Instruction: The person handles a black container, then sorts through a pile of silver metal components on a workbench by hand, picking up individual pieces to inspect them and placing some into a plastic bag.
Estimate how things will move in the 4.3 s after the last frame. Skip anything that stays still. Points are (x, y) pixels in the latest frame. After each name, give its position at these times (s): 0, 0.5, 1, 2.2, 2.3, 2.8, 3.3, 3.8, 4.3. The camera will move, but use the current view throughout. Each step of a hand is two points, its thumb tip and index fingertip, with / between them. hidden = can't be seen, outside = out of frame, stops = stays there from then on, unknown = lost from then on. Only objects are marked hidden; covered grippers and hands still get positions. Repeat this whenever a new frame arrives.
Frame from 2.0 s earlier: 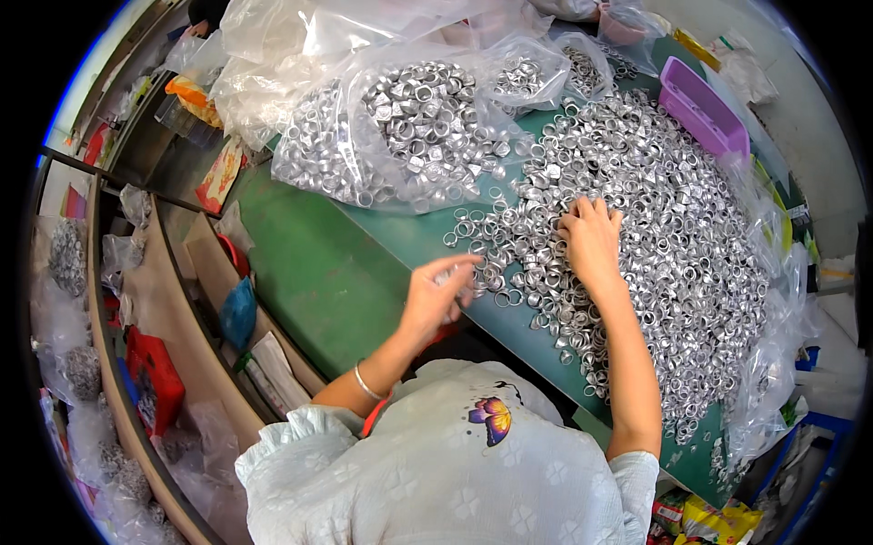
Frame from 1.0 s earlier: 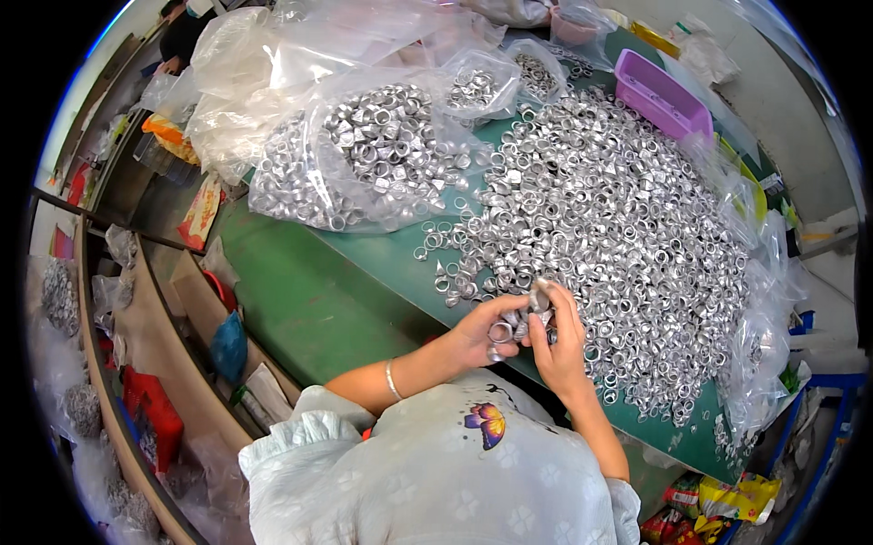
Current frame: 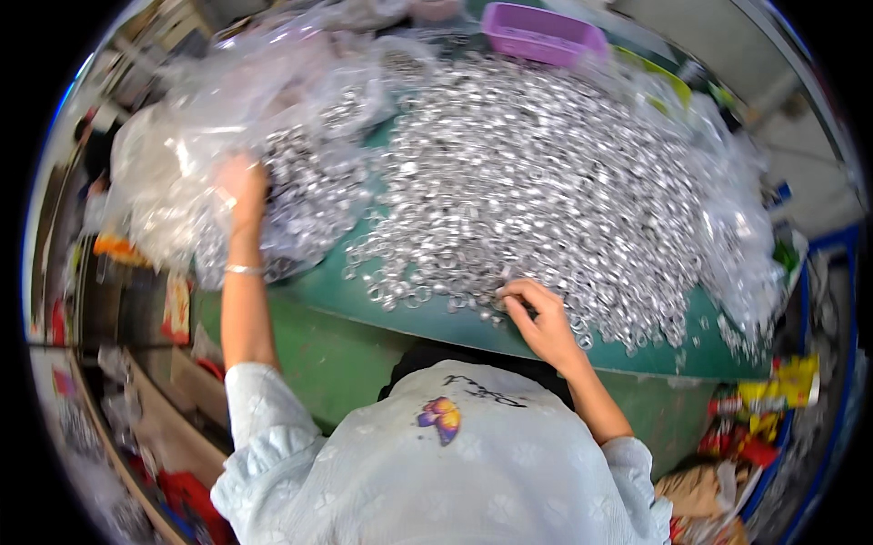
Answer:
handful of silver rings: hidden hidden hidden hidden hidden (577, 237) (569, 233) (560, 230) (552, 227)
left hand: (258, 156)/(249, 152) (322, 154)/(316, 137) (612, 263)/(617, 246) (602, 256)/(611, 255) (603, 253)/(612, 251) (576, 249)/(597, 220) (577, 210)/(575, 197) (572, 205)/(573, 196) (562, 213)/(578, 205)
right hand: (512, 300)/(507, 295) (649, 300)/(654, 289) (676, 262)/(679, 268) (673, 242)/(669, 238) (662, 239)/(666, 234) (657, 229)/(661, 222) (644, 231)/(655, 226) (656, 232)/(661, 225) (654, 236)/(662, 219)

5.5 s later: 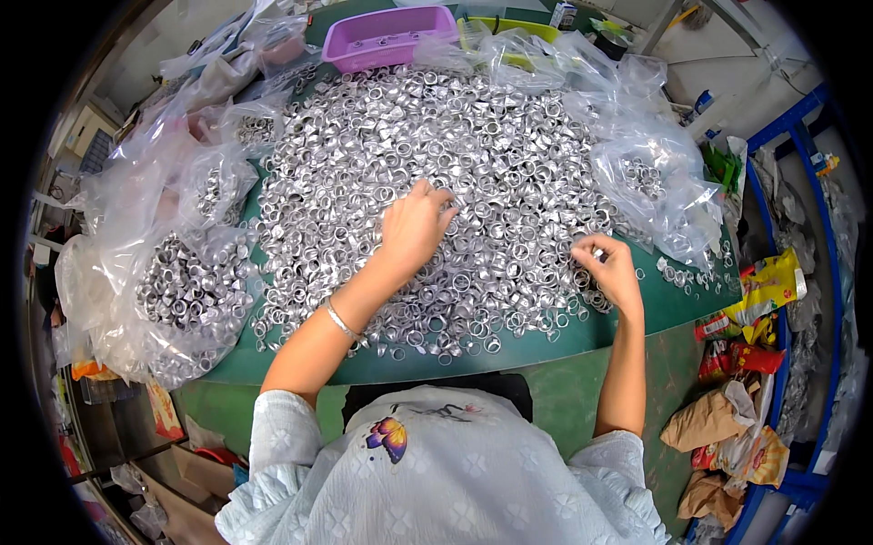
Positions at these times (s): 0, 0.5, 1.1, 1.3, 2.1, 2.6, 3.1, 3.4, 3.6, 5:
handful of silver rings: hidden hidden hidden hidden hidden (434, 221) (495, 319) (481, 338) (475, 331) (440, 295)
left hand: (455, 212)/(447, 202) (454, 212)/(447, 196) (426, 194)/(425, 182) (421, 195)/(417, 185) (440, 202)/(436, 199) (459, 213)/(465, 213) (487, 272)/(514, 299) (474, 295)/(507, 314) (475, 292)/(508, 298) (425, 268)/(452, 257)
right hand: (575, 254)/(578, 245) (585, 214)/(590, 216) (563, 233)/(561, 229) (577, 226)/(577, 218) (592, 239)/(600, 229) (601, 244)/(603, 234) (512, 311)/(511, 293) (488, 337)/(492, 304) (474, 354)/(480, 316) (505, 228)/(497, 215)

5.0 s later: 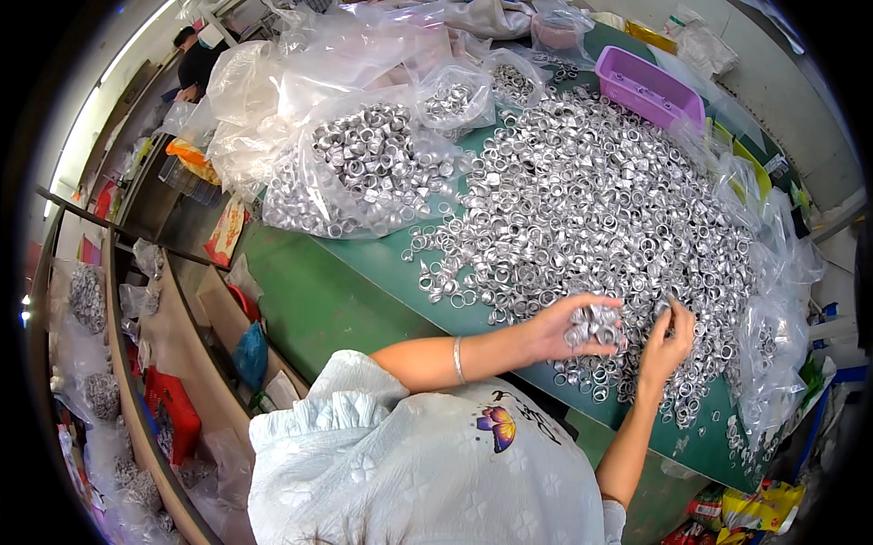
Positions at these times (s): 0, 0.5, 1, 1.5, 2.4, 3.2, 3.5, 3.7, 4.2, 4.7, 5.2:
handful of silver rings: (593, 327) (584, 327) (494, 209) hidden hidden hidden hidden hidden hidden hidden hidden
left hand: (601, 299)/(620, 305) (596, 304)/(614, 303) (476, 183)/(490, 176) (343, 111)/(327, 107) (469, 298)/(465, 262) (463, 289)/(462, 266) (476, 273)/(483, 258) (475, 268)/(486, 257) (470, 260)/(475, 251) (476, 258)/(479, 249) (473, 270)/(484, 260)
right hand: (670, 311)/(671, 298) (613, 330)/(619, 306) (548, 311)/(558, 274) (541, 316)/(547, 292) (511, 273)/(505, 261) (520, 265)/(521, 257) (585, 261)/(584, 245) (609, 272)/(600, 251) (517, 254)/(522, 247) (538, 259)/(539, 254) (529, 263)/(531, 265)

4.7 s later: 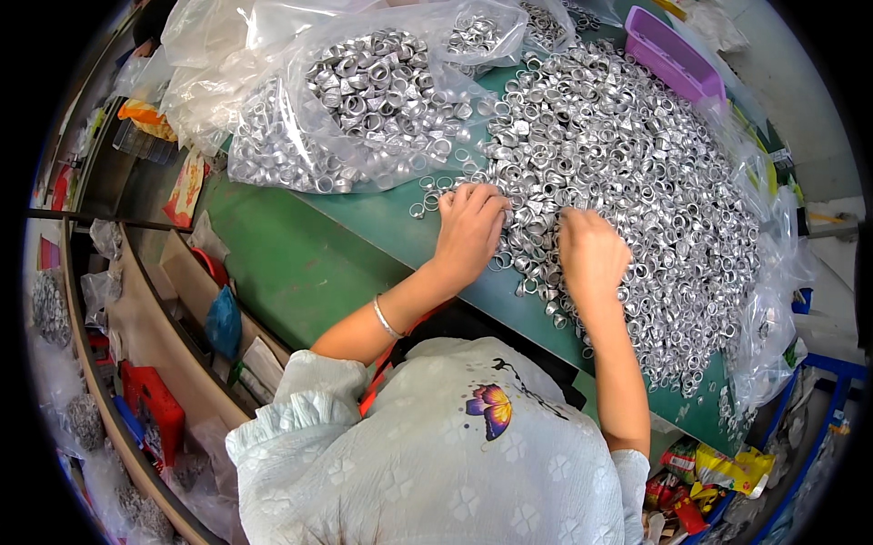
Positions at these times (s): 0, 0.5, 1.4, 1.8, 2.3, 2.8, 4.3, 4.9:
silver metal ring: hidden hidden (560, 223) (592, 225) (616, 227) (719, 381) hidden hidden
left hand: (499, 217)/(506, 208) (493, 230)/(508, 220) (509, 241)/(524, 217) (510, 228)/(518, 210) (545, 233)/(555, 212) (513, 219)/(523, 200) (576, 267)/(599, 261) (586, 252)/(601, 246)
right hand: (572, 225)/(574, 219) (556, 226)/(558, 228) (559, 234)/(568, 229) (595, 234)/(599, 230) (626, 240)/(619, 217) (718, 383)/(726, 380) (640, 332)/(654, 323) (679, 325)/(671, 320)

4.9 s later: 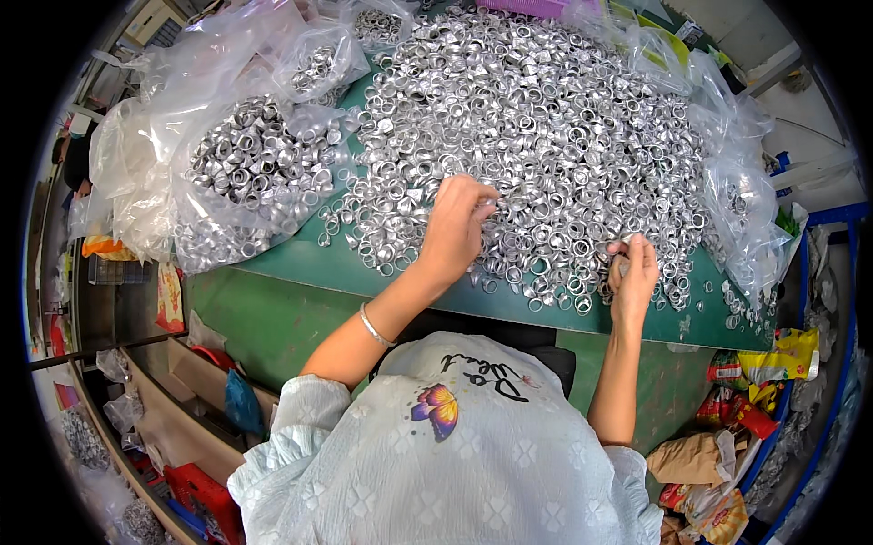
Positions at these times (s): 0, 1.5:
left hand: (487, 208)/(495, 196) (435, 210)/(436, 196)
right hand: (633, 238)/(624, 237) (531, 237)/(530, 235)

